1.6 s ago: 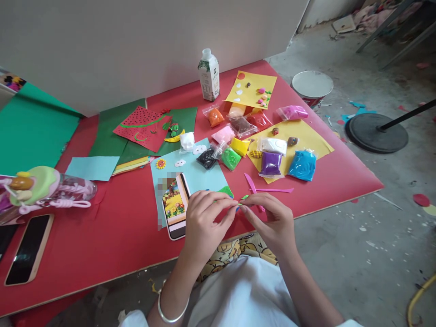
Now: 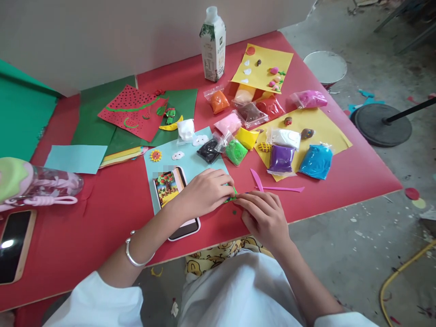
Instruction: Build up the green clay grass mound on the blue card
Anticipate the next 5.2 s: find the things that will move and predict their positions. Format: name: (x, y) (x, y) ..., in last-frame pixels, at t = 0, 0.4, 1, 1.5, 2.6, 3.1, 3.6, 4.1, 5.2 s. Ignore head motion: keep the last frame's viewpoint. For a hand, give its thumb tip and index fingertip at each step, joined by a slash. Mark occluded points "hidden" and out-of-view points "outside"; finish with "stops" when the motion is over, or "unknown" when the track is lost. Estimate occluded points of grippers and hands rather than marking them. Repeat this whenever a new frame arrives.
left hand: (231, 193)/(233, 196) (230, 195)/(233, 196) (227, 193)/(231, 193) (219, 203)/(225, 199) (222, 203)/(232, 199) (223, 203)/(231, 198) (221, 200)/(230, 194) (220, 202)/(227, 197) (221, 207)/(229, 199)
right hand: (245, 205)/(234, 202) (245, 205)/(235, 202) (245, 205)/(233, 200) (244, 207)/(232, 200) (243, 208)/(232, 204) (243, 208)/(233, 204) (244, 207)/(233, 202) (243, 205)/(233, 198) (256, 184)/(253, 179)

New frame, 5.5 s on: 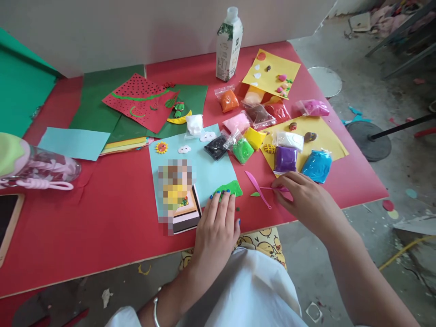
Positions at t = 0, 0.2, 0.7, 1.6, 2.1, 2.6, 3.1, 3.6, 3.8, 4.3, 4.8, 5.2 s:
pink pointed sculpting tool: (279, 189) (277, 190) (281, 177) (250, 190) stops
left hand: (234, 217)/(234, 196) (244, 222)/(234, 197) (250, 227)/(233, 198) (253, 226)/(238, 199) stops
right hand: (276, 188)/(272, 188) (275, 189)/(276, 192) (279, 176)/(278, 178) (242, 190)/(238, 193) stops

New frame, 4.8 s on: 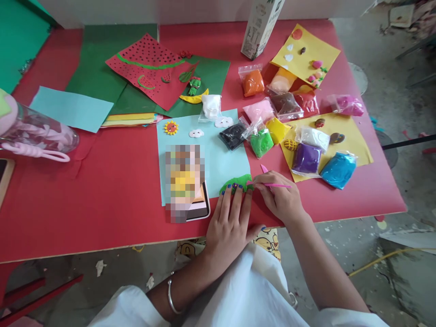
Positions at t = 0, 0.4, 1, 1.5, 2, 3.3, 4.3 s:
pink pointed sculpting tool: (272, 184) (271, 185) (271, 185) (272, 185) (271, 184) (284, 182) (285, 178)
leaf-shaped green clay piece: hidden hidden hidden hidden hidden (266, 192) (273, 213)
right hand: (258, 183)/(252, 187) (258, 184)/(252, 188) (258, 183)/(253, 187) (259, 183)/(253, 187) (258, 183)/(252, 188) (299, 190)/(275, 178) (277, 214)/(272, 212)

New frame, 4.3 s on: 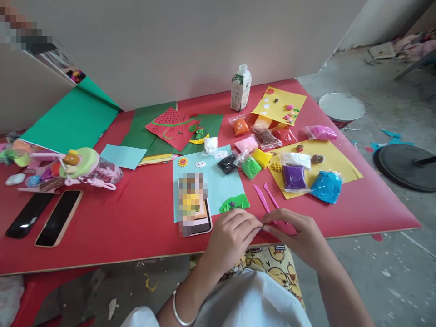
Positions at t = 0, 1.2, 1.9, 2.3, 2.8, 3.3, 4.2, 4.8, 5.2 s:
leaf-shaped green clay piece: (263, 224) (257, 217) (256, 203) (256, 203) (256, 203) (256, 203) (261, 212) (261, 215) (260, 209)
left hand: (259, 227)/(263, 227) (251, 218)/(257, 215) (251, 217)/(255, 216) (254, 224)/(263, 222) (252, 218)/(256, 221) (251, 221)/(256, 223) (253, 216)/(257, 213) (254, 217)/(259, 216) (249, 215)/(253, 213)
right hand: (265, 224)/(263, 224) (263, 219)/(262, 219) (261, 217)/(256, 214) (262, 219)/(257, 217) (265, 218)/(258, 217) (264, 214)/(260, 213) (266, 213)/(261, 212) (264, 216)/(259, 214) (265, 212)/(260, 209)

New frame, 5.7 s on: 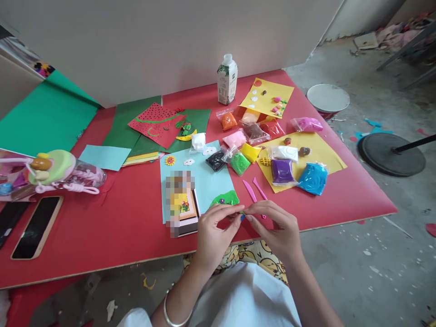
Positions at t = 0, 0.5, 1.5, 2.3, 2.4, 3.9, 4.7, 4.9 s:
leaf-shaped green clay piece: (244, 213) (248, 212) hidden (255, 217) (244, 212) (248, 218) stops
left hand: (239, 213)/(246, 208) (243, 215)/(251, 212) (283, 262)/(278, 224) (252, 217)/(257, 218) (242, 212)/(248, 213) (246, 218)/(250, 213) (246, 220)/(247, 220) (246, 219)/(250, 218)
right hand: (248, 215)/(246, 215) (253, 211)/(252, 207) (292, 181)/(262, 162) (278, 183)/(246, 177) (264, 193)/(247, 193) (248, 216)/(247, 219) stops

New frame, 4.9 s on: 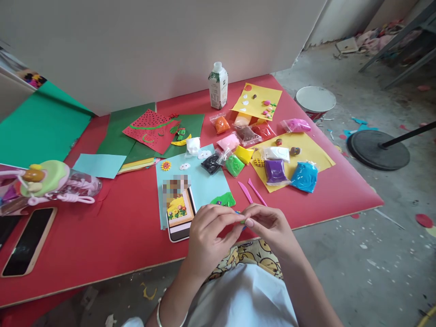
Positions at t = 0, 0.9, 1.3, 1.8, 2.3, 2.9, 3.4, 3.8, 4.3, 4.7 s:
pink plastic clay knife: (248, 196) (248, 196) (248, 196) (249, 185) (261, 186) (282, 188) (259, 192) (258, 193) (255, 192) (250, 189)
leaf-shaped green clay piece: (243, 221) (251, 213) (248, 211) (246, 209) stops
left hand: (241, 221)/(245, 219) (248, 213)/(252, 214) (244, 208)/(250, 203) (239, 214)/(245, 207) (241, 218)/(247, 210) stops
right hand: (242, 218)/(242, 222) (263, 196)/(261, 194) (255, 196)/(251, 195) (261, 196)/(255, 192) (258, 194)/(249, 190) (283, 195)/(271, 199) (259, 195)/(256, 205) (255, 197)/(254, 206) (252, 197)/(252, 206) (246, 193)/(250, 202)

